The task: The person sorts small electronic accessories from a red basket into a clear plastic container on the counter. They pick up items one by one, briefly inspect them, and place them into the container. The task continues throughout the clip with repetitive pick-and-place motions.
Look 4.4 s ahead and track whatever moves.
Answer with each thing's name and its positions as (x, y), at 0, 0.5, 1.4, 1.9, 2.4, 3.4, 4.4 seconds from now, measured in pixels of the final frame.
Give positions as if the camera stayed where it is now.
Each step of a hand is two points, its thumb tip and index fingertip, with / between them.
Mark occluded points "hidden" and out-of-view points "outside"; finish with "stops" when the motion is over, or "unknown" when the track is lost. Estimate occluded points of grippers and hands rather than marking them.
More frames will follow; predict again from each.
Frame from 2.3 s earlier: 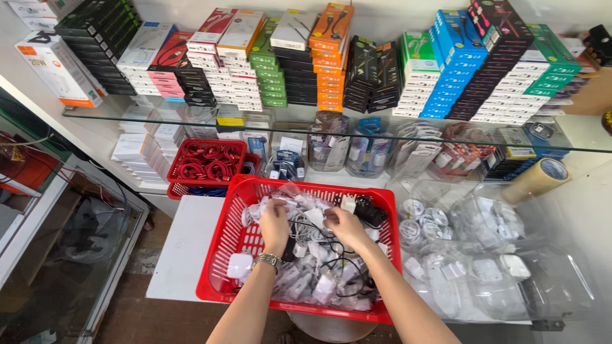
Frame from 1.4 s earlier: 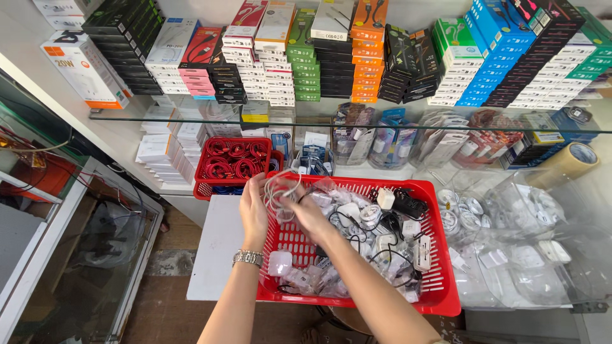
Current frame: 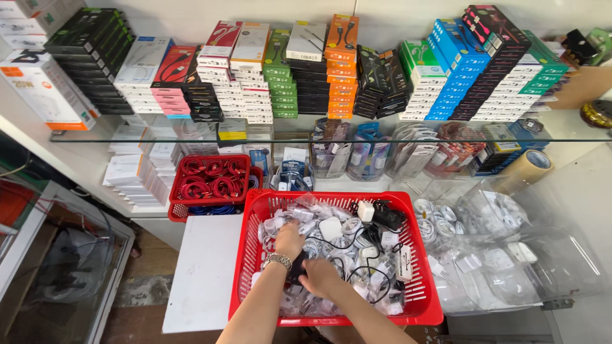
bagged white wall charger: hidden (307, 213) (303, 210) (320, 216) (346, 223) (522, 202) hidden
bagged white wall charger: hidden (329, 211) (364, 213) (352, 221) (375, 225) (539, 202) hidden
left hand: (302, 236)/(298, 224) (320, 232)/(318, 220) (303, 206)/(298, 209) (316, 211)/(328, 202) (335, 217)/(353, 203) (516, 209)/(515, 203) (393, 194)/(400, 193)
right hand: (302, 278)/(305, 269) (323, 217)/(324, 213) (376, 214)/(371, 205) (355, 212)/(343, 205) (374, 213)/(365, 205) (527, 209)/(538, 195) (414, 199)/(407, 190)

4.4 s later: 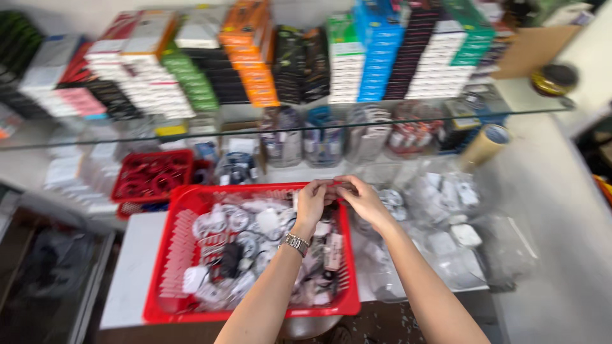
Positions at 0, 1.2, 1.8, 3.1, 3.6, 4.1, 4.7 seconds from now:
bagged white car charger: hidden (253, 193) (241, 200) (237, 214) (262, 212) (386, 238) hidden
bagged white car charger: hidden hidden (270, 210) (285, 213) (294, 213) (404, 236) (429, 210)
left hand: (324, 185)/(333, 183) (251, 201)/(257, 192) (232, 209)/(253, 201) (226, 209)/(251, 213) (253, 210)/(272, 219) (374, 224)/(373, 216) (414, 211)/(405, 206)
right hand: (341, 189)/(336, 180) (264, 192)/(261, 188) (285, 187)/(285, 175) (287, 202)/(274, 200) (288, 206)/(282, 204) (392, 248)/(405, 228) (422, 218)/(428, 206)

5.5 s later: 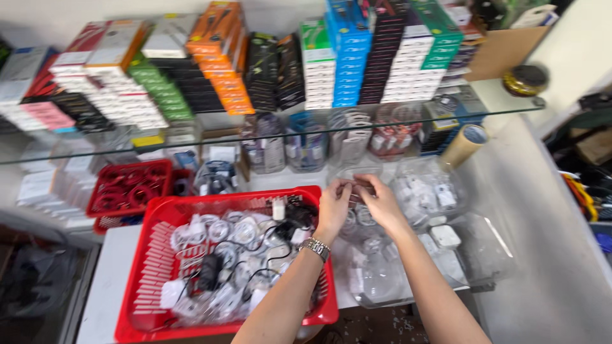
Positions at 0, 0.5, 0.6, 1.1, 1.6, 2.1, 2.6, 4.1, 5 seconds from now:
white square earphone case: (246, 231) (246, 231) (246, 231) (246, 231) (246, 231) (244, 232) (226, 214) (453, 233) (441, 232)
left hand: (349, 186)/(353, 185) (238, 221)/(240, 221) (238, 225)/(238, 222) (246, 235)/(243, 226) (231, 239)/(230, 229) (223, 246)/(220, 237) (220, 221)/(226, 211) (442, 237)/(440, 234) (341, 209)/(351, 209)
right hand: (360, 188)/(356, 177) (279, 219)/(280, 213) (283, 220)/(284, 213) (272, 238)/(274, 233) (260, 237)/(264, 223) (250, 237)/(255, 218) (241, 226)/(231, 214) (452, 237)/(451, 243) (356, 211)/(352, 206)

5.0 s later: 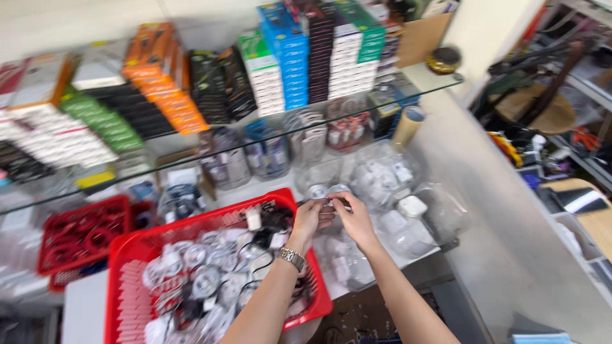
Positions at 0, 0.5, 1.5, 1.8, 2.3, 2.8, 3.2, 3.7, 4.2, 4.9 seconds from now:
small wrapped white charger: hidden hidden (169, 257) (189, 253) (211, 241) (234, 245) (353, 233) hidden hidden hidden
small wrapped white charger: hidden hidden hidden (210, 248) (249, 241) (264, 241) (372, 221) hidden hidden hidden
left hand: (320, 203)/(329, 202) (236, 236)/(244, 232) (189, 263)/(174, 250) (197, 260)/(185, 249) (202, 250)/(208, 229) (245, 252)/(246, 228) (347, 235)/(348, 229) (355, 247)/(356, 246) (287, 221)/(289, 217) (214, 252)/(215, 246)
right hand: (335, 201)/(330, 197) (253, 235)/(251, 232) (221, 264)/(222, 259) (205, 256)/(210, 244) (254, 234)/(240, 230) (256, 239)/(257, 227) (363, 234)/(364, 225) (368, 258)/(369, 248) (296, 217)/(293, 213) (238, 241)/(242, 233)

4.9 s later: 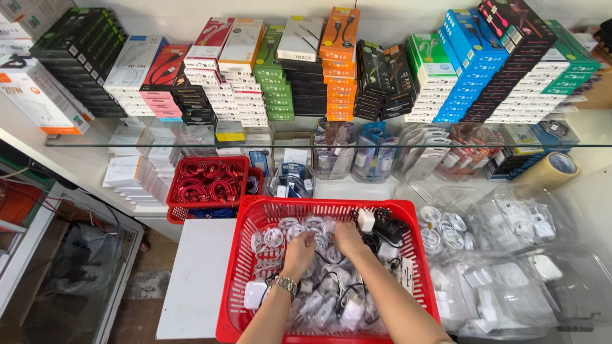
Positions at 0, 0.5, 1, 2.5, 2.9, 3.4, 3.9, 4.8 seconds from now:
white charger with label: hidden (323, 229) (334, 216) (408, 220) (426, 220) hidden hidden hidden
left hand: (312, 239)/(311, 233) (308, 228)/(315, 235) (328, 227)/(326, 212) (413, 240)/(403, 197) (421, 228)/(417, 211) (483, 261)/(480, 253) (444, 227)/(452, 225) (301, 240)/(305, 231)
right hand: (330, 235)/(336, 229) (323, 238)/(328, 222) (345, 231)/(343, 214) (421, 224)/(422, 224) (446, 230)/(447, 226) (496, 268)/(490, 264) (465, 230)/(461, 226) (330, 259)/(328, 248)

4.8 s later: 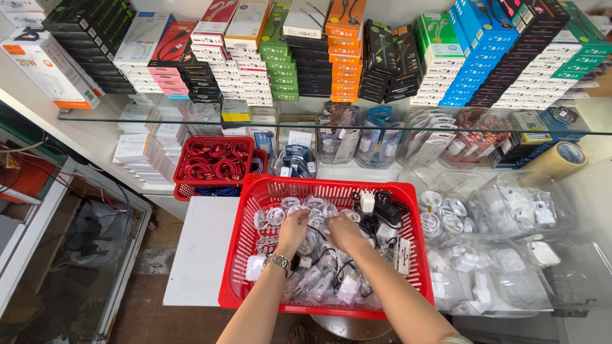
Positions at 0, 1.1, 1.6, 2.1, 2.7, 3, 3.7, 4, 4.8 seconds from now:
coiled white cable: hidden (335, 201) (379, 201) (470, 195) (453, 197) hidden hidden hidden hidden
coiled white cable: hidden hidden hidden hidden hidden hidden (348, 213) (348, 213) (362, 219)
left hand: (304, 219)/(308, 211) (314, 209)/(310, 206) (371, 205)/(364, 195) (457, 195)/(449, 184) (455, 193)/(453, 188) (415, 194)/(416, 192) (337, 215)/(335, 216) (340, 212)/(333, 210) (321, 223)/(314, 217)
right hand: (331, 238)/(330, 227) (349, 205)/(346, 198) (388, 204)/(385, 195) (476, 198)/(485, 191) (454, 194)/(453, 185) (428, 193)/(424, 186) (366, 239)/(362, 234) (364, 235)/(364, 225) (366, 221)/(365, 219)

